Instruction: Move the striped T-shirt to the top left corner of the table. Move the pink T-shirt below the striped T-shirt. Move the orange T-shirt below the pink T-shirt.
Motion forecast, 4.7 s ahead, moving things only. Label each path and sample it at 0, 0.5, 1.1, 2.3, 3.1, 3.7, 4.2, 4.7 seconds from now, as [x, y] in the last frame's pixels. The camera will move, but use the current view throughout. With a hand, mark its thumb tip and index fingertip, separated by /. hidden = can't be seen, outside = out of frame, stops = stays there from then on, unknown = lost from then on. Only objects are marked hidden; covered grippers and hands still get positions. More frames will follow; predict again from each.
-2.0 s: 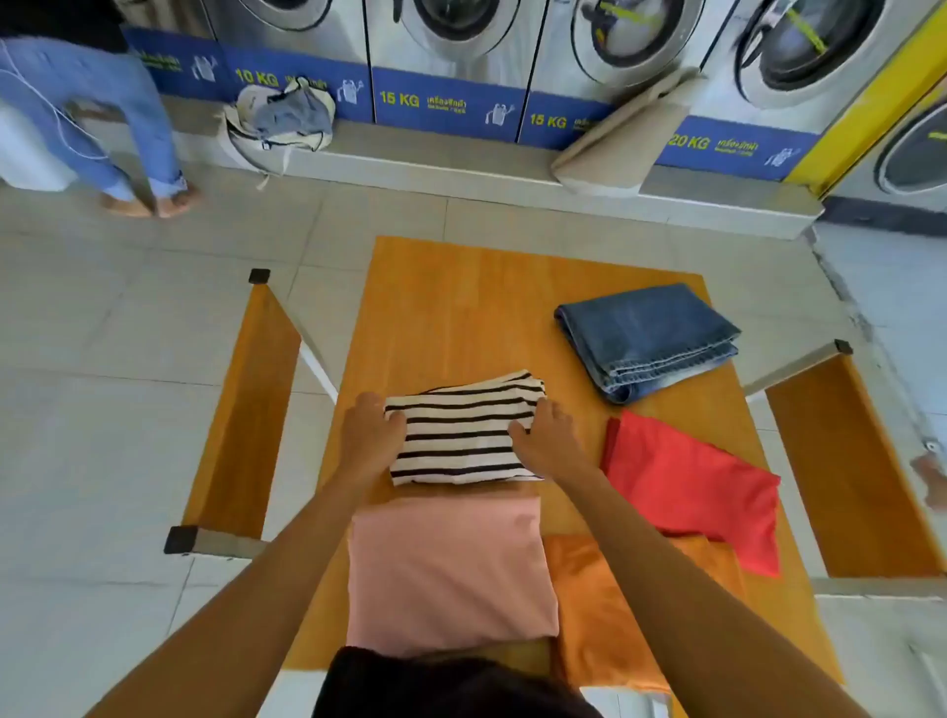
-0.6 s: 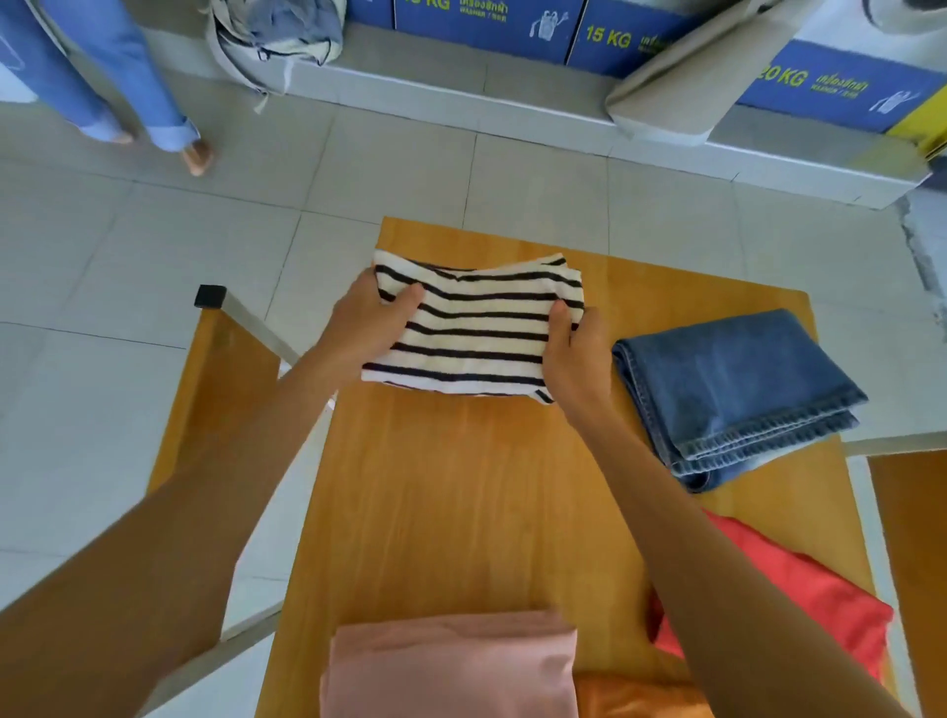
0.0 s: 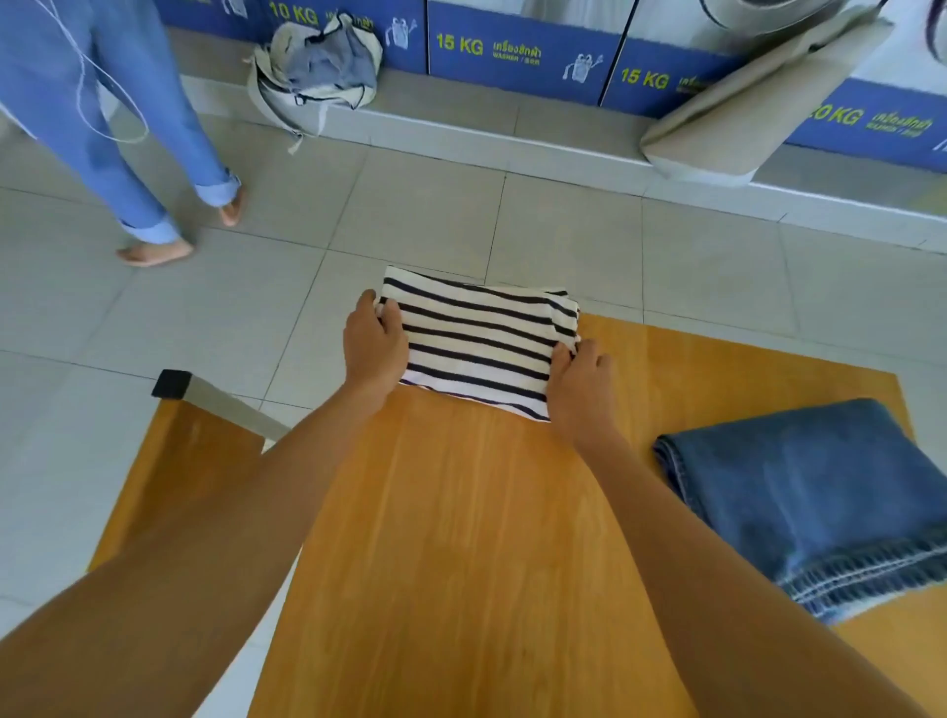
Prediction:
pink T-shirt: outside outside outside [448, 495] [445, 506] stops
left hand: [391, 301]/[385, 294] [376, 474]/[356, 438] outside [350, 416]/[350, 419] [360, 679]/[341, 626] outside outside outside
right hand: [565, 347]/[572, 350] [554, 455]/[580, 440] outside [553, 457]/[558, 453] [544, 658]/[597, 609] outside outside outside

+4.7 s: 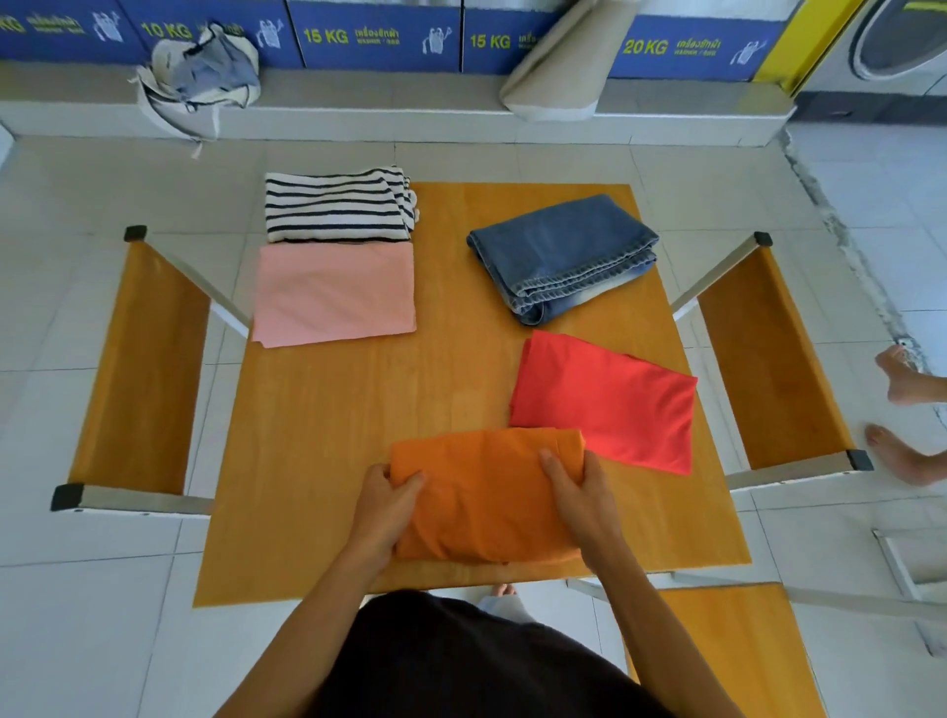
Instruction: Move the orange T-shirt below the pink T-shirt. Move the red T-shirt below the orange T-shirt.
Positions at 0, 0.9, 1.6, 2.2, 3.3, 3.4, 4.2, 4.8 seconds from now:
orange T-shirt: [487, 494] [319, 378] [324, 391] stops
red T-shirt: [605, 400] [605, 400] [605, 400] [605, 400] [596, 435] [581, 441] [316, 526] [308, 523]
left hand: [429, 471]/[406, 469] [250, 371]/[233, 367] [330, 410]/[309, 376] [375, 393]/[355, 360] [554, 397]/[539, 408] [534, 404]/[526, 410] [227, 501]/[222, 497] [218, 501]/[194, 475]
right hand: [547, 448]/[561, 447] [388, 361]/[416, 356] [339, 400]/[359, 360] [409, 404]/[419, 385] [660, 400]/[675, 424] [643, 403]/[645, 432] [393, 458]/[413, 464] [398, 466]/[413, 438]

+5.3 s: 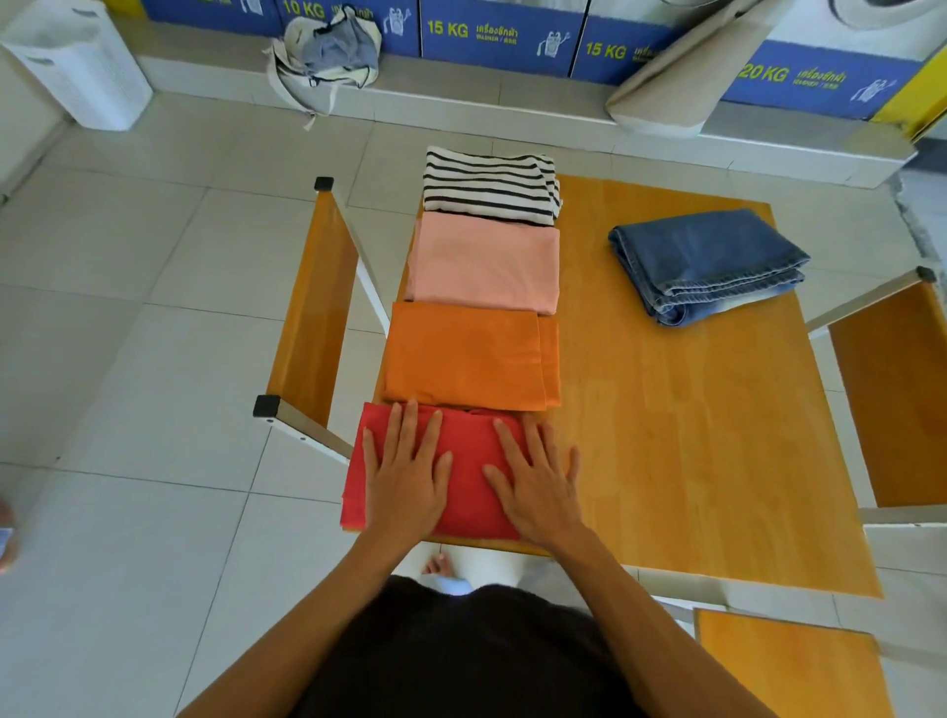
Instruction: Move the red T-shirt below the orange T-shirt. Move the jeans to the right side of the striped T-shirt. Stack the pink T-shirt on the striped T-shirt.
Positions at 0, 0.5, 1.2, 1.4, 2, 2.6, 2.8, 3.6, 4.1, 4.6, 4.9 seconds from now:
folded blue jeans: [707, 264] [707, 264] [707, 264] [707, 255] [638, 204] stops
left hand: [449, 451]/[433, 415] [492, 417]/[480, 379] [685, 282]/[661, 253] [699, 315]/[688, 272] [580, 234]/[593, 191] [575, 232]/[586, 193] [574, 234]/[586, 191] [596, 280]/[584, 239] [464, 337]/[453, 304] [427, 314]/[427, 292] [435, 274]/[423, 269]
right hand: [489, 464]/[504, 417] [571, 420]/[579, 411] [739, 284]/[756, 283] [752, 261]/[799, 244] [656, 237]/[678, 203] [656, 235]/[673, 209] [660, 239]/[674, 217] [652, 299]/[657, 277] [546, 343]/[546, 316] [541, 342]/[549, 310] [533, 314]/[542, 288]

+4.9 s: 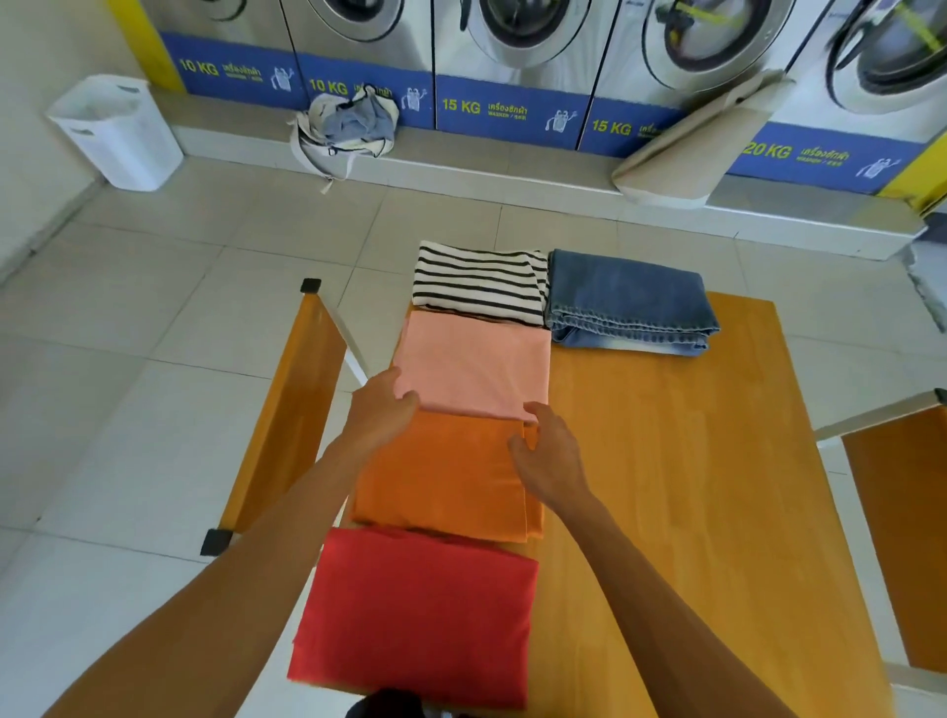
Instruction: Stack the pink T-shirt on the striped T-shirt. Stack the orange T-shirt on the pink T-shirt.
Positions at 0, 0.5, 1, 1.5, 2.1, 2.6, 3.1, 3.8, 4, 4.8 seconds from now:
pink T-shirt: [472, 364] [484, 364] [492, 377] [498, 372] [493, 228] [485, 256] [482, 274] stops
left hand: [415, 386]/[405, 375] [428, 335]/[409, 364] [453, 353]/[435, 377] [449, 346]/[428, 356] [427, 189]/[418, 183] [422, 229]/[421, 217] [418, 249]/[415, 243] [461, 258]/[457, 241] [457, 256]/[455, 242] [388, 452]/[369, 451]
right hand: [515, 434]/[527, 402] [541, 361]/[551, 375] [552, 384]/[552, 390] [556, 374]/[551, 380] [553, 238]/[563, 218] [547, 264]/[554, 246] [549, 281]/[555, 269] [507, 267]/[517, 247] [514, 266]/[523, 246] [504, 448]/[547, 456]

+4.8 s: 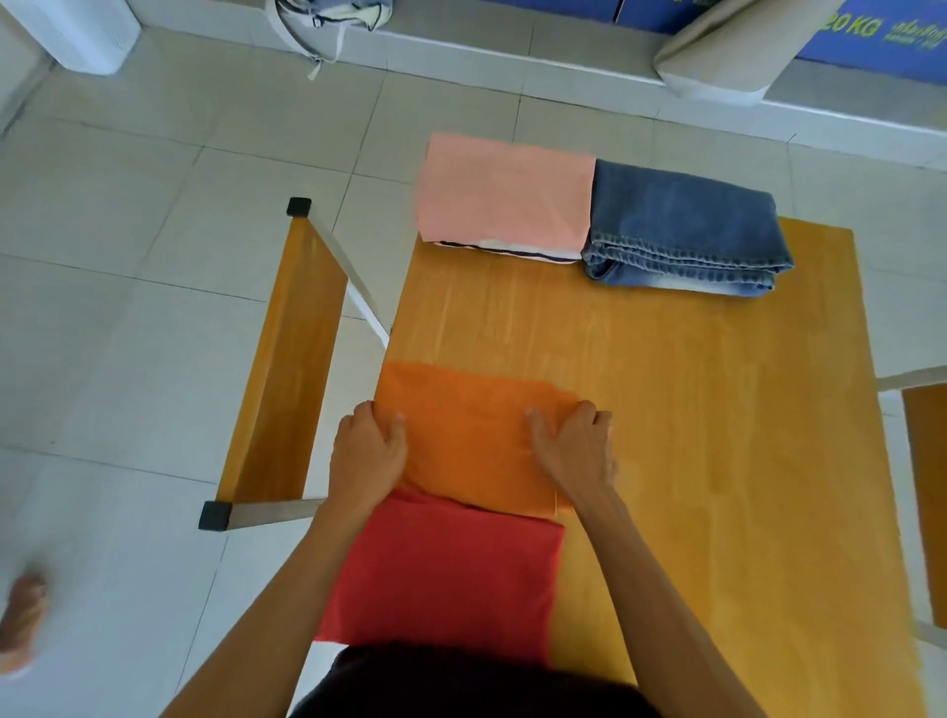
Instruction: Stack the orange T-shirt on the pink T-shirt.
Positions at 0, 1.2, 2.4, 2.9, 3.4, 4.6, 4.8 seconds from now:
orange T-shirt: [473, 440] [496, 370] [435, 416] [448, 421] [468, 392] [481, 436] [479, 433]
left hand: [401, 410]/[379, 405] [444, 300]/[428, 309] [392, 398]/[396, 426] [399, 403]/[431, 431] [408, 374]/[433, 398] [412, 399]/[394, 400] [428, 401]/[393, 386]
right hand: [531, 407]/[578, 414] [574, 350]/[566, 367] [479, 393]/[474, 414] [518, 391]/[485, 437] [538, 366]/[503, 378] [553, 409]/[566, 420] [540, 404]/[571, 405]

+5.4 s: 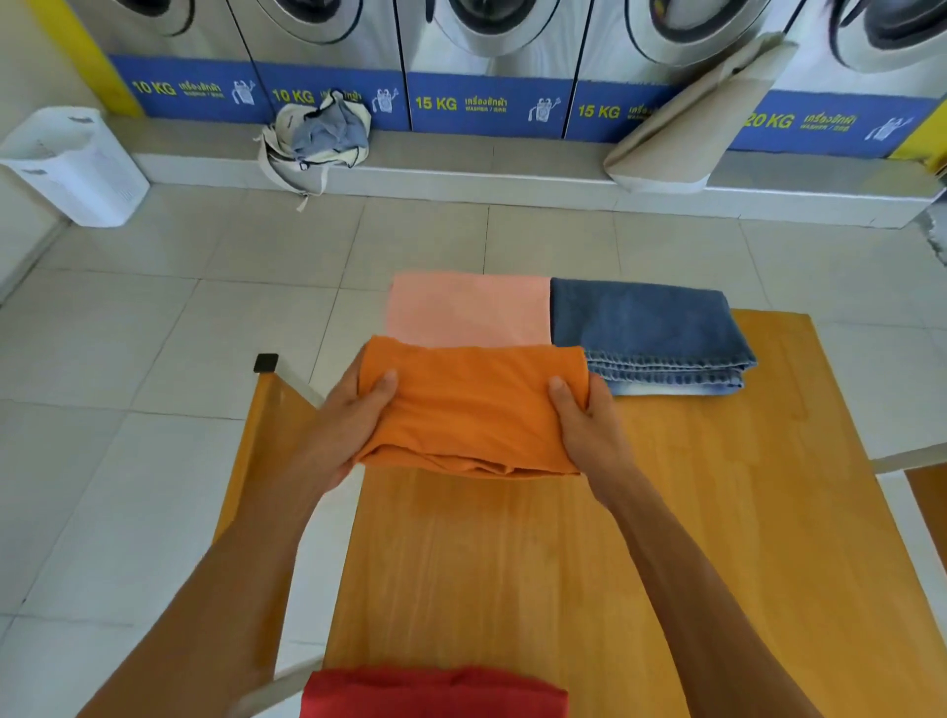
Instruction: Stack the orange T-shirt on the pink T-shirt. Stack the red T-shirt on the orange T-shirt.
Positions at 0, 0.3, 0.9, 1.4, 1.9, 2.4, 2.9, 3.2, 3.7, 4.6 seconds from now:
orange T-shirt: [473, 407] [479, 272] [467, 312] stops
red T-shirt: [434, 696] [434, 696] [434, 696] [434, 696] [434, 696] [434, 696] [434, 696] [434, 696] [453, 686] [474, 456]
left hand: [396, 365]/[373, 341] [398, 249]/[371, 216] [391, 321]/[376, 303] [450, 280]/[452, 266] [431, 282]/[429, 271] [386, 299]/[384, 307] [360, 470]/[369, 468] [363, 632]/[359, 602] [345, 716]/[309, 705] [379, 390]/[388, 413]
right hand: [556, 375]/[561, 372] [553, 244]/[563, 245] [534, 295]/[539, 299] [487, 263]/[499, 228] [512, 293]/[525, 269] [515, 292]/[528, 270] [518, 468]/[524, 439] [506, 617]/[509, 577] [527, 714]/outside [549, 396]/[546, 410]

